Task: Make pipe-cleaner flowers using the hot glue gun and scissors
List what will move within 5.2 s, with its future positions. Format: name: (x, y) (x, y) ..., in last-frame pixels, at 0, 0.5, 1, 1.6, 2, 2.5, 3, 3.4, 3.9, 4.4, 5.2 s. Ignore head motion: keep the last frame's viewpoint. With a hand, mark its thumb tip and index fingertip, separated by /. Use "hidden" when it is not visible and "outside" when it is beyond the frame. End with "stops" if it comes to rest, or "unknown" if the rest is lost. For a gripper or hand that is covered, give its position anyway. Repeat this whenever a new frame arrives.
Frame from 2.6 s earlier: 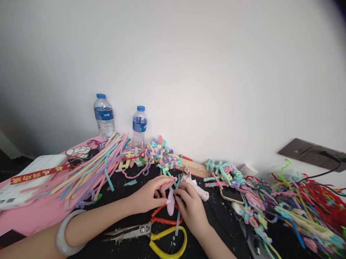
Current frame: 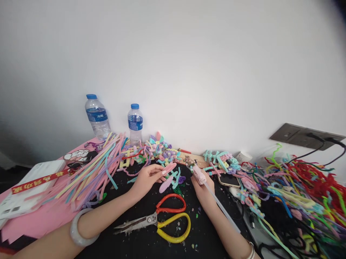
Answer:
pale pink hot glue gun: (197, 173) (193, 179) (190, 180) (192, 179) (193, 178) (193, 177) (192, 177) (192, 177) (191, 179) stops
right hand: (195, 176)/(192, 171) (188, 181)/(187, 181) (184, 182)/(185, 184) (185, 181)/(184, 180) (187, 180)/(185, 178) (186, 180)/(185, 178) (187, 180)/(184, 178) (187, 180)/(185, 180) (186, 182)/(185, 183) (185, 182)/(186, 185) (184, 182)/(186, 186)

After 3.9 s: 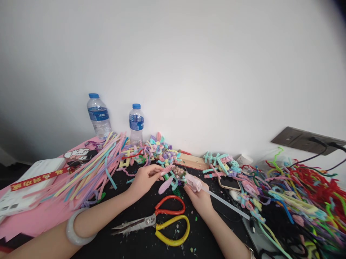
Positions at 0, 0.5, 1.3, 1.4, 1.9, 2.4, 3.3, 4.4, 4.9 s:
right hand: (185, 183)/(185, 185) (185, 184)/(186, 186) (184, 184)/(185, 188) (184, 184)/(186, 188) (184, 185)/(189, 191) stops

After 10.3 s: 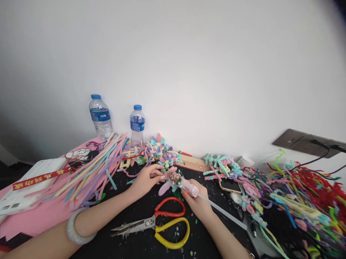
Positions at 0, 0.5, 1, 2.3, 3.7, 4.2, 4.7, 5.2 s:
pale pink hot glue gun: (187, 186) (192, 174) (194, 178) stops
lilac pipe-cleaner petal: (165, 188) (165, 188) (166, 188) (181, 176) (176, 179) stops
left hand: (165, 176)/(165, 170) (164, 171)/(163, 166) (164, 171)/(163, 166) (166, 177)/(166, 172) (164, 177)/(168, 174) stops
right hand: (183, 189)/(186, 193) (194, 181)/(195, 171) (178, 191)/(172, 179) (186, 183)/(180, 174) (186, 185)/(179, 179) (183, 186)/(180, 181) (186, 184)/(181, 181) (183, 185)/(181, 187)

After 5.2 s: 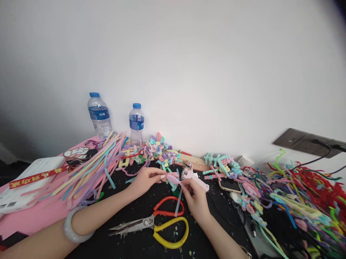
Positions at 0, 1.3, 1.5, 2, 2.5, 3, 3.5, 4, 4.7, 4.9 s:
pink pipe-cleaner petal: (172, 176) (171, 181) stops

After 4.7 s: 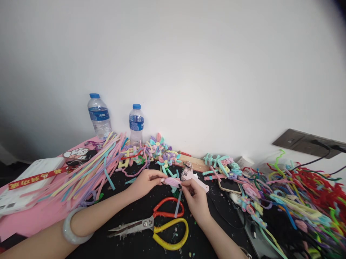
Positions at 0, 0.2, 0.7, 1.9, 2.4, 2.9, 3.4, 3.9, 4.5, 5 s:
lilac pipe-cleaner petal: (172, 182) (173, 183) (173, 183) (175, 185) (173, 187) stops
pink pipe-cleaner petal: (169, 183) (169, 184) (170, 184) (171, 187) (170, 190) (169, 191) stops
left hand: (164, 180)/(169, 179) (164, 181)/(169, 180) (164, 180)/(169, 180) (168, 186)/(171, 184) (169, 186)/(173, 185) (170, 188)/(175, 188) stops

